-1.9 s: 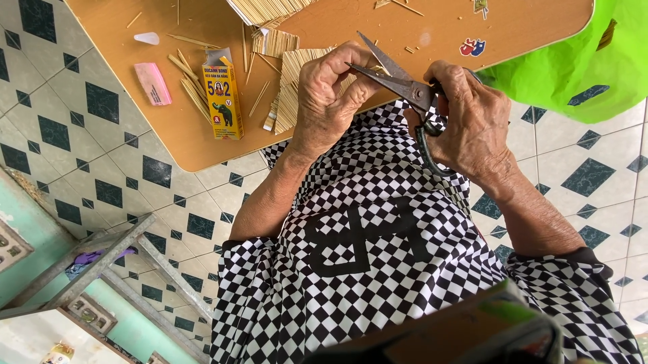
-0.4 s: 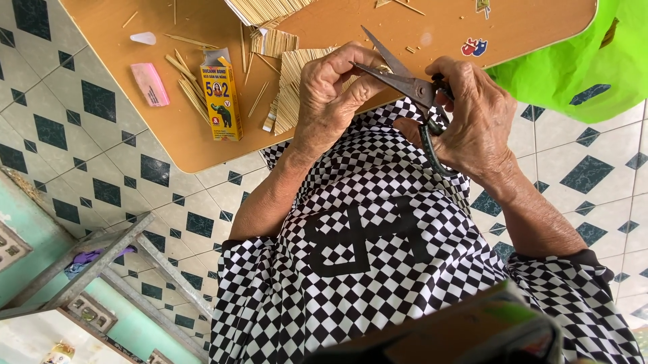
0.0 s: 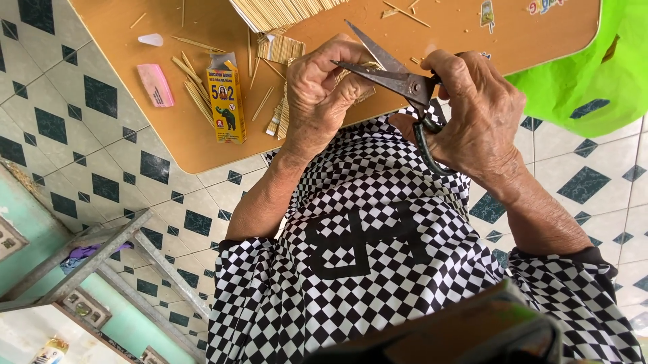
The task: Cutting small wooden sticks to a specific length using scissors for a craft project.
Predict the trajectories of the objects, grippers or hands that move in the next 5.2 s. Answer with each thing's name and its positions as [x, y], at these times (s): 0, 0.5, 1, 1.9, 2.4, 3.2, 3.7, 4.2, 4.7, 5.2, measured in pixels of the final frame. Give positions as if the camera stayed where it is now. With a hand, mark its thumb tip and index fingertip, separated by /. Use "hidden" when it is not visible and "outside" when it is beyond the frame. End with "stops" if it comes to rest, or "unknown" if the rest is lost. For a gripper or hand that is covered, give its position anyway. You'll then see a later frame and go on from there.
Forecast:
large black-handled scissors: [419, 90] [407, 69] [406, 70] [406, 73] [409, 73] [411, 73] [411, 73] [408, 69] [412, 73] [416, 70]
small panel of glued wooden sticks: [370, 66] [337, 49] [331, 52] [336, 52] [339, 63] [339, 68] [341, 67] [340, 71] [345, 70] [346, 71]
left hand: [374, 74]/[373, 68] [344, 57]/[343, 47] [326, 63]/[337, 51] [341, 59]/[342, 50] [331, 79]/[349, 66] [334, 79]/[346, 69] [351, 76]/[345, 68] [351, 82]/[349, 69] [358, 81]/[353, 71] [360, 85]/[355, 69]
right hand: [389, 115]/[427, 66] [403, 68]/[412, 39] [370, 89]/[410, 37] [387, 83]/[410, 61] [384, 90]/[412, 54] [383, 93]/[419, 59] [413, 85]/[426, 68] [413, 77]/[415, 61] [408, 88]/[421, 66] [408, 85]/[429, 68]

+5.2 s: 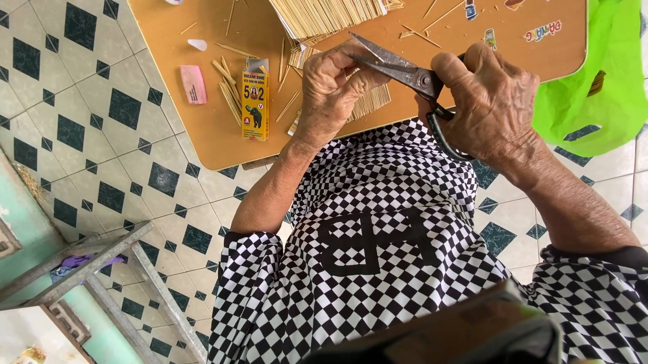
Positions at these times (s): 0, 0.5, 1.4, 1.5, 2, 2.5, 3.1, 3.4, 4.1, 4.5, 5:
large black-handled scissors: [427, 83] [539, 25] [474, 28] [474, 28] [482, 28] stops
small panel of glued wooden sticks: [373, 63] [383, 59] [396, 70] [396, 70] [393, 74] [385, 72] [405, 13] [389, 5] stops
left hand: [384, 75]/[381, 62] [386, 66]/[389, 60] [393, 73]/[406, 75] [391, 75]/[406, 75] [391, 76]/[401, 71] [377, 78]/[392, 48] [354, 56]/[362, 44] [363, 62]/[371, 51] [364, 65]/[370, 53] [364, 68]/[371, 58] [364, 68]/[371, 58]
right hand: [422, 88]/[442, 71] [530, 38]/[565, 7] [479, 58]/outside [481, 47]/outside [402, 66]/[412, 69] [391, 78]/[402, 82] [409, 23]/[413, 36] [394, 17]/[399, 30] [392, 5]/[395, 21] [390, 3]/[392, 20] [389, 3]/[387, 21]

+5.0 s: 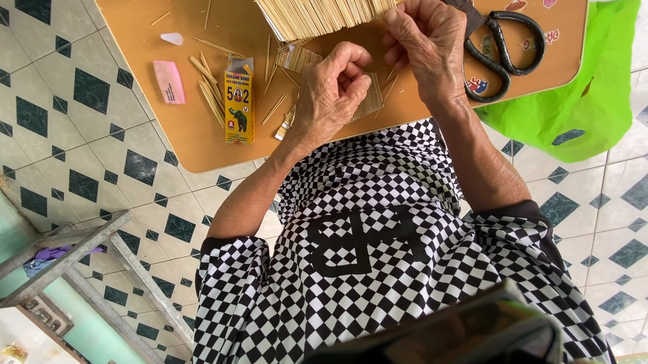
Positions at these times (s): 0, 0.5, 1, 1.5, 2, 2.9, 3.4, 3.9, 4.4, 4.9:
left hand: [360, 75]/[367, 65] [363, 76]/[370, 65] [362, 76]/[368, 68] [363, 79]/[368, 70] [362, 73]/[371, 62] [370, 59]/[378, 10] [370, 53]/[368, 2] [368, 49]/[369, 0] [367, 48]/[366, 2] [367, 45]/[366, 5]
right hand: [390, 8]/[387, 26] [388, 20]/[386, 28] [383, 15]/[384, 29] [383, 16]/[382, 29] [389, 22]/[387, 27] [394, 4]/[392, 17] outside/[405, 9] [394, 1]/[401, 14] [395, 3]/[400, 10] [397, 6]/[400, 14]

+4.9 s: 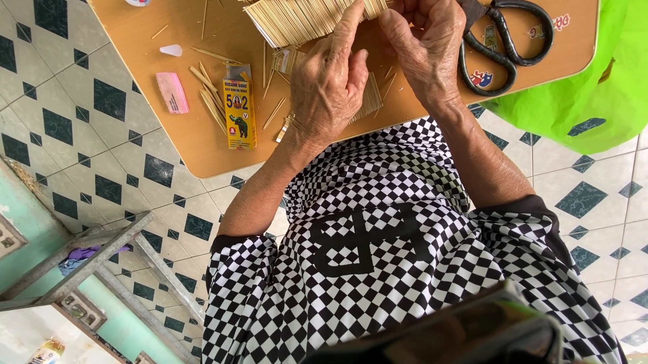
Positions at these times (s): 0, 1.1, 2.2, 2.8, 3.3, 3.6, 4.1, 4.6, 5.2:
left hand: [361, 47]/[354, 8] [364, 58]/[362, 25] [364, 53]/[360, 16] [365, 50]/[361, 9] stops
right hand: [385, 8]/[390, 14] [378, 5]/[377, 18] [374, 8]/[372, 15] [373, 8]/[371, 27] [391, 0]/[375, 29] [382, 5]/[374, 31] [369, 14]/[373, 25] [373, 11]/[371, 22] [376, 12]/[374, 26]

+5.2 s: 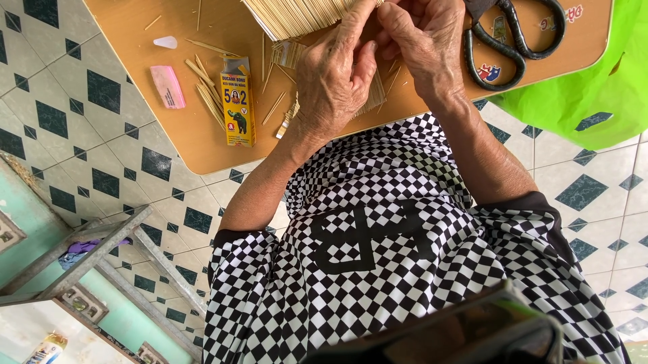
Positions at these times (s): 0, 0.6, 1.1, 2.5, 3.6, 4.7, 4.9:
right hand: [381, 2]/[379, 16] outside/[389, 13] outside/[389, 16] outside/[382, 17] outside/[391, 19] stops

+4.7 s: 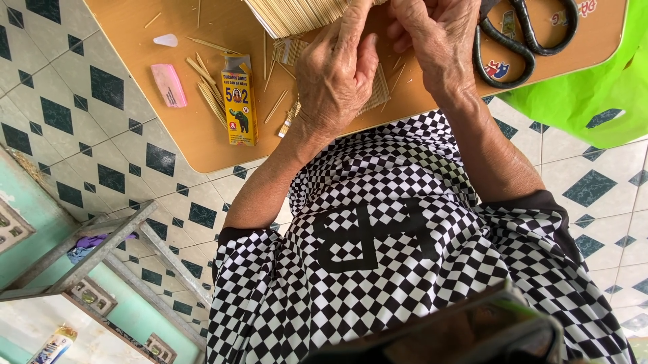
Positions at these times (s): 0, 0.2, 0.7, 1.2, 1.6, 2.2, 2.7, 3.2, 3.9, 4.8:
left hand: [372, 32]/outside [372, 32]/outside [373, 53]/[368, 19] [393, 111]/[402, 100] [414, 168]/[430, 159] outside [446, 278]/[476, 255] [383, 41]/[392, 22] [387, 6]/[400, 1] [385, 18]/[390, 10]
right hand: outside/[392, 20] outside/[393, 20] outside [440, 23]/[435, 23] [445, 68]/[442, 66] [517, 78]/[512, 83] [513, 40]/[505, 46] outside outside outside

